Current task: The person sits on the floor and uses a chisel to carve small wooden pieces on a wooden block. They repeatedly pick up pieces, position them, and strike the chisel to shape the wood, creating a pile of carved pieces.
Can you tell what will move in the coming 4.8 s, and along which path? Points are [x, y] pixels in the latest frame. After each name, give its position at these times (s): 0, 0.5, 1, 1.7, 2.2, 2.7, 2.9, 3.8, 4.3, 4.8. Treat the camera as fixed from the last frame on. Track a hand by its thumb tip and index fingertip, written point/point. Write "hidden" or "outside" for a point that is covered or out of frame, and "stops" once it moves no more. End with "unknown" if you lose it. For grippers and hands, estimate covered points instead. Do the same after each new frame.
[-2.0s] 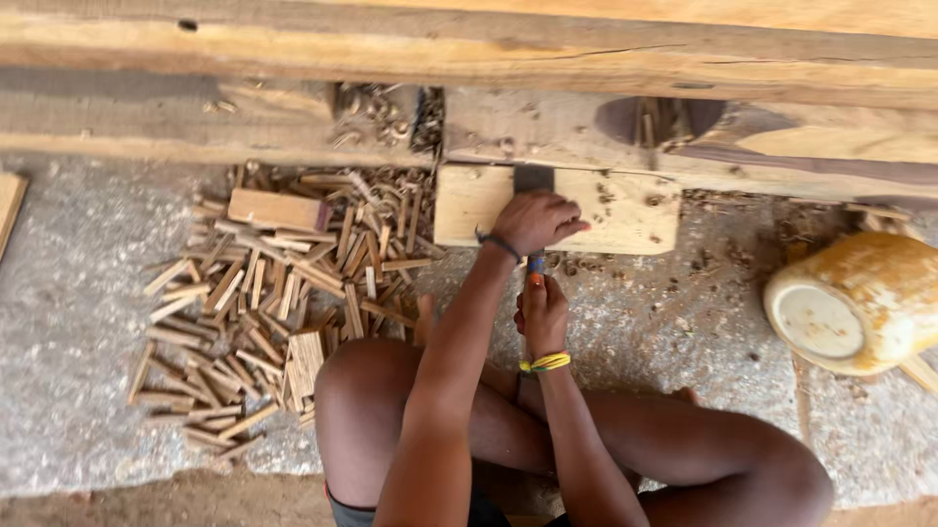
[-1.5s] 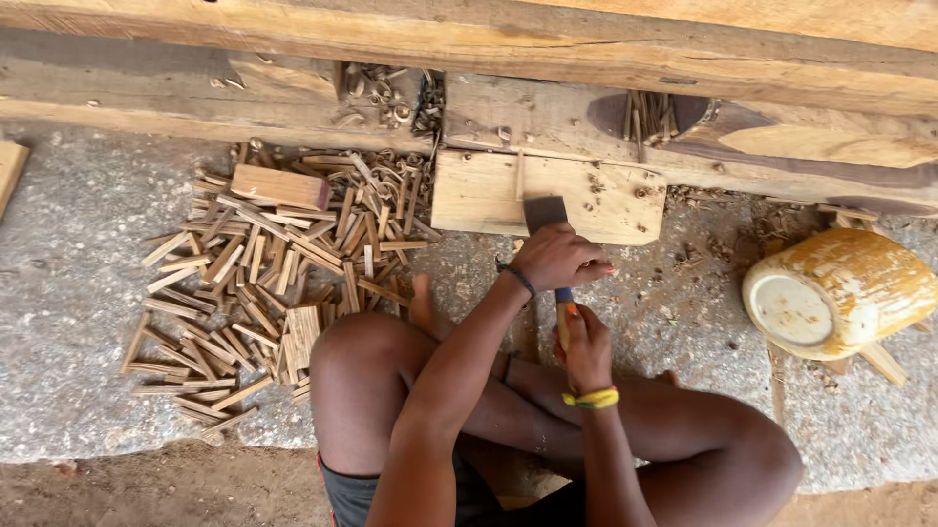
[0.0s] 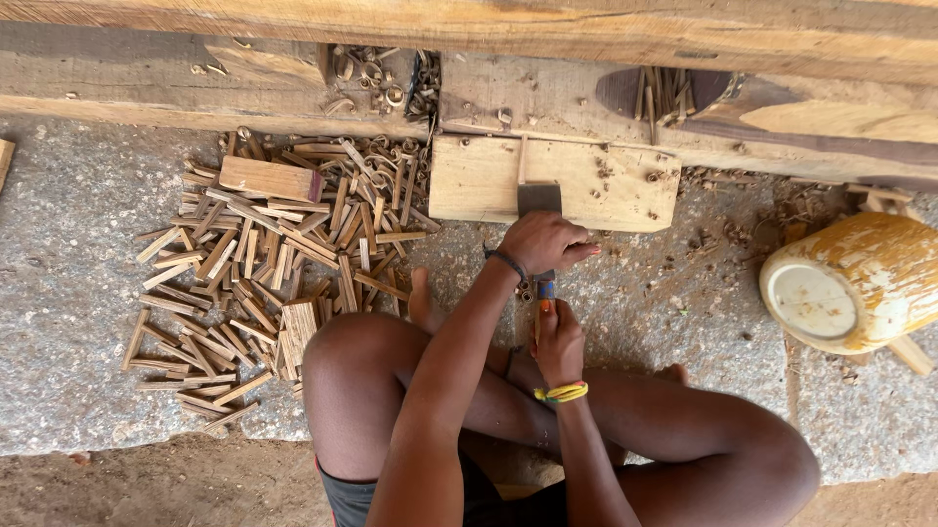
wide-bladed chisel with blue collar: [544, 266] [539, 255] [542, 227] [579, 220] [590, 263] [579, 271] [576, 273] [557, 270] [553, 270] [541, 250]
left hand: [596, 251]/[582, 243] [592, 246]/[578, 240] [601, 213]/[571, 213] [584, 205]/[573, 190] [529, 193]/[519, 170] [533, 190]/[532, 171] [523, 187]/[526, 153] [609, 253]/[589, 246] [601, 247]/[582, 243] [599, 239]/[579, 227]
right hand: [549, 302]/[537, 315] [543, 293]/[530, 306] [541, 259]/[530, 274] [580, 258]/[560, 255] [591, 307]/[576, 307] [583, 307]/[568, 307] [581, 308]/[567, 305] [572, 308]/[555, 306] [568, 309]/[550, 310] [541, 289]/[529, 302]

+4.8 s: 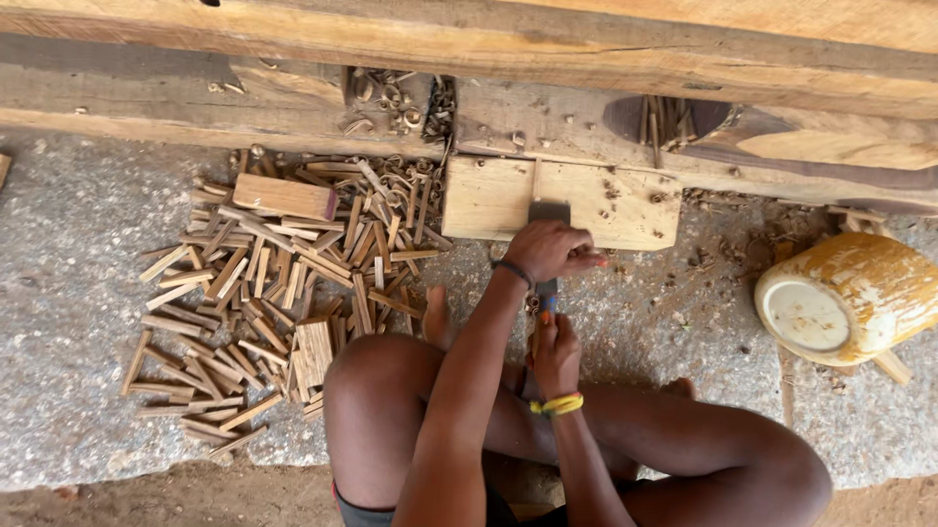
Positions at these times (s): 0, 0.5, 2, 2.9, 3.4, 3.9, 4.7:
wide-bladed chisel with blue collar: [547, 278] [543, 269] [568, 296] [560, 295] [552, 293] [550, 286] [549, 262]
left hand: [602, 269]/[581, 257] [594, 261]/[568, 256] [617, 280]/[596, 280] [613, 269]/[588, 275] [607, 266]/[578, 269] [605, 273]/[574, 272] [602, 250]/[567, 253]
right hand: [549, 315]/[537, 328] [540, 301]/[532, 306] [591, 336]/[572, 330] [569, 332]/[554, 338] [557, 326]/[546, 340] [552, 319]/[540, 331] [549, 290]/[538, 308]

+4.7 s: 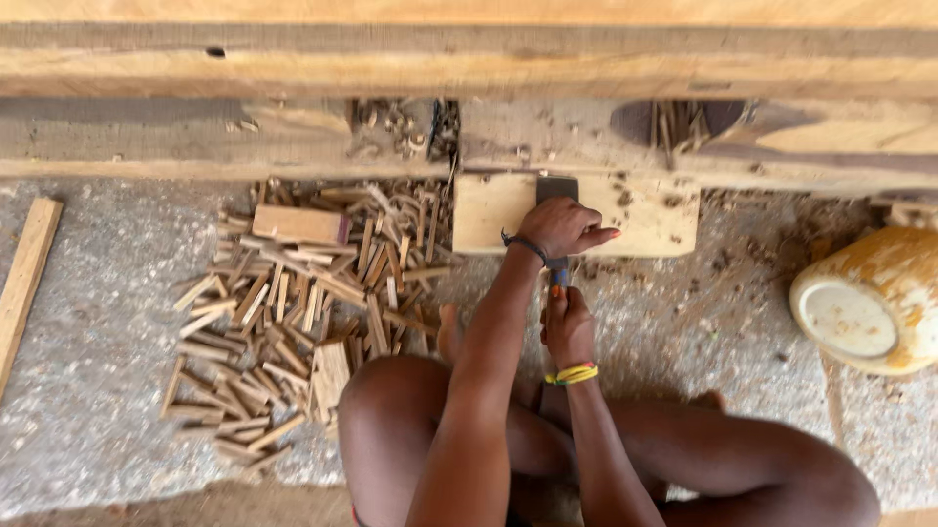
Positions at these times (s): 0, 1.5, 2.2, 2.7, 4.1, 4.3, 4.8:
wide-bladed chisel with blue collar: [557, 258] [560, 278] [556, 265] [557, 231] [587, 277] [593, 279] [572, 280]
left hand: [614, 240]/[579, 244] [612, 245]/[578, 252] [606, 227]/[580, 235] [618, 184]/[589, 189] [541, 210]/[538, 177] [550, 207]/[528, 158] [625, 273]/[614, 261]
right hand: [558, 288]/[549, 306] [567, 315]/[555, 328] [560, 298]/[553, 314] [560, 266]/[551, 270] [585, 317]/[579, 315] [593, 317]/[586, 313] [583, 318]/[568, 326]

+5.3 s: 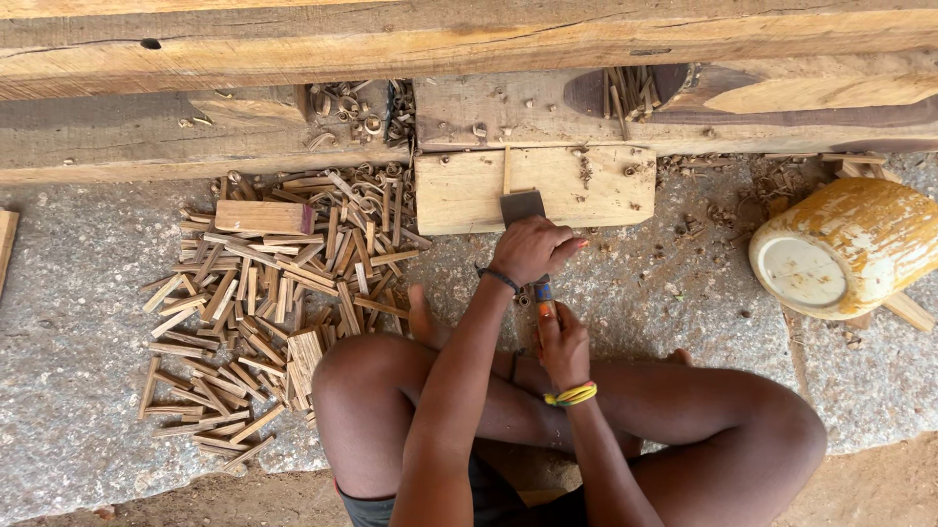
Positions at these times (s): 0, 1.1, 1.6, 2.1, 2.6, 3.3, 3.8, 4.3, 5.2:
wide-bladed chisel with blue collar: [536, 271] [565, 244] [549, 265] [548, 267] [563, 267] [555, 260] [561, 253] [553, 245] [615, 272]
thin pale wooden stick: [507, 170] [507, 170] [507, 170] [507, 170] [507, 170] [495, 170] [589, 109] [583, 74] [583, 74]
left hand: [584, 245]/[566, 246] [619, 225]/[597, 226] [598, 241]/[586, 238] [596, 238]/[584, 238] [558, 204]/[540, 179] [500, 192]/[478, 180] [567, 127]/[557, 127] [626, 112]/[616, 96] [311, 315]/[273, 293]
right hand: [546, 308]/[538, 317] [566, 284]/[552, 280] [560, 302]/[551, 298] [562, 301]/[549, 305] [572, 304]/[563, 302] [558, 299]/[554, 291] [563, 293]/[553, 289] [552, 282]/[545, 281] [596, 303]/[594, 301]

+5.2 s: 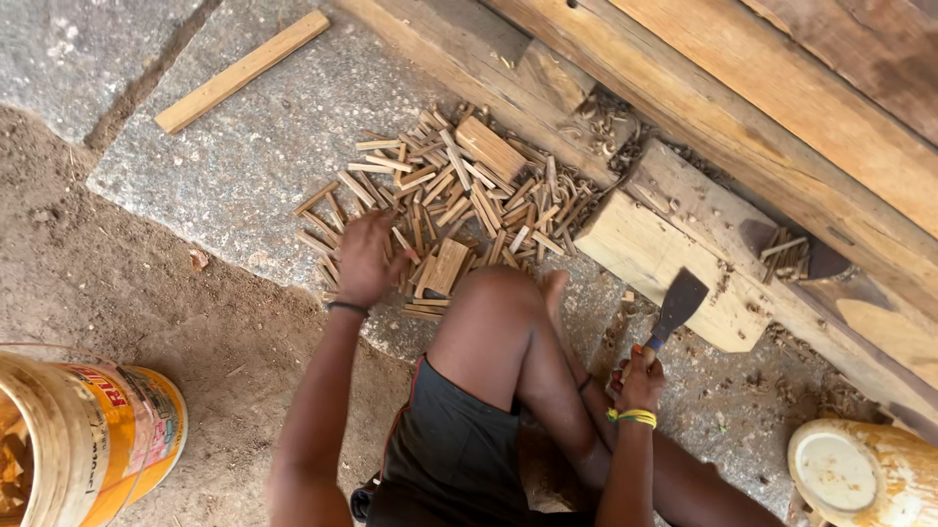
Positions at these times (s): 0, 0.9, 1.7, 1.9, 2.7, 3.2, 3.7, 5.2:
wide-bladed chisel with blue collar: [663, 331] [616, 273] [608, 276] [609, 273] [609, 279] [615, 278] [608, 282] [617, 288]
thin brown wooden stick: hidden hidden hidden hidden hidden hidden [342, 245] [604, 205]
left hand: [415, 250]/[397, 220] [364, 196]/[358, 184] [316, 229]/[311, 223] [319, 264]/[301, 251] [324, 278]/[335, 268] [334, 246]/[350, 235] [332, 251]/[331, 244] [583, 194]/[606, 181]
right hand: [636, 352]/[634, 350] [594, 299]/[596, 307] [589, 302]/[587, 301] [588, 297]/[590, 304] [593, 308]/[590, 306] [596, 302]/[598, 308] [586, 306]/[589, 312] [599, 319]/[599, 318]

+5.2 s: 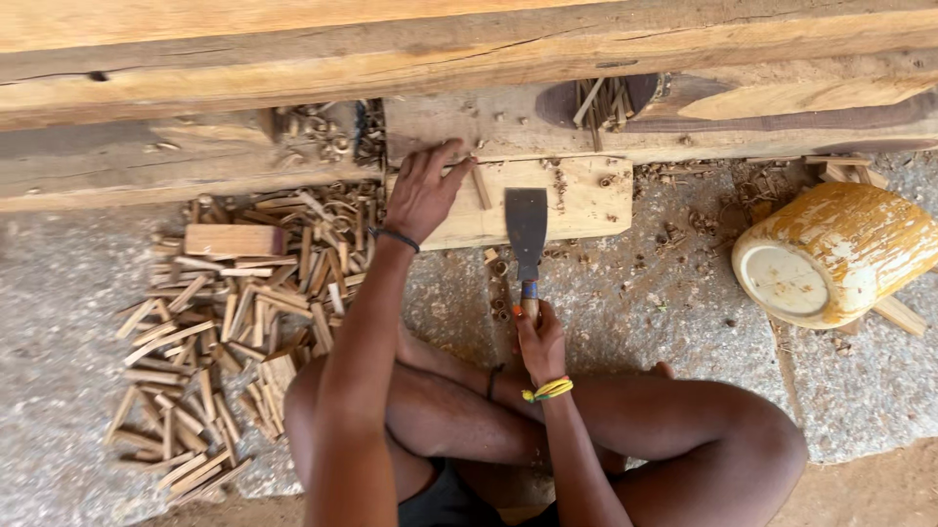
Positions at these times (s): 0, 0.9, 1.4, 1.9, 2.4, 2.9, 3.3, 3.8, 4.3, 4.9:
wide-bladed chisel with blue collar: [528, 269] [522, 281] [527, 286] [516, 285] [511, 285] [505, 283] [500, 264] [497, 248] [523, 274] [517, 280]
left hand: [451, 183]/[469, 159] [472, 209]/[449, 171] [485, 215]/[446, 160] [570, 284]/[560, 274] [561, 276]/[546, 267] [554, 272]/[533, 264] [550, 254]/[526, 248] [551, 232]/[527, 223] [574, 271]/[558, 263] [563, 262]/[550, 258]
right hand: [520, 312]/[522, 308] [516, 325]/[513, 319] [524, 325]/[539, 304] [530, 327]/[528, 304] [525, 325]/[528, 305] [510, 321]/[520, 304] [503, 295]/[499, 292] [501, 281]/[497, 274] [541, 307]/[524, 299] [538, 317]/[532, 299]

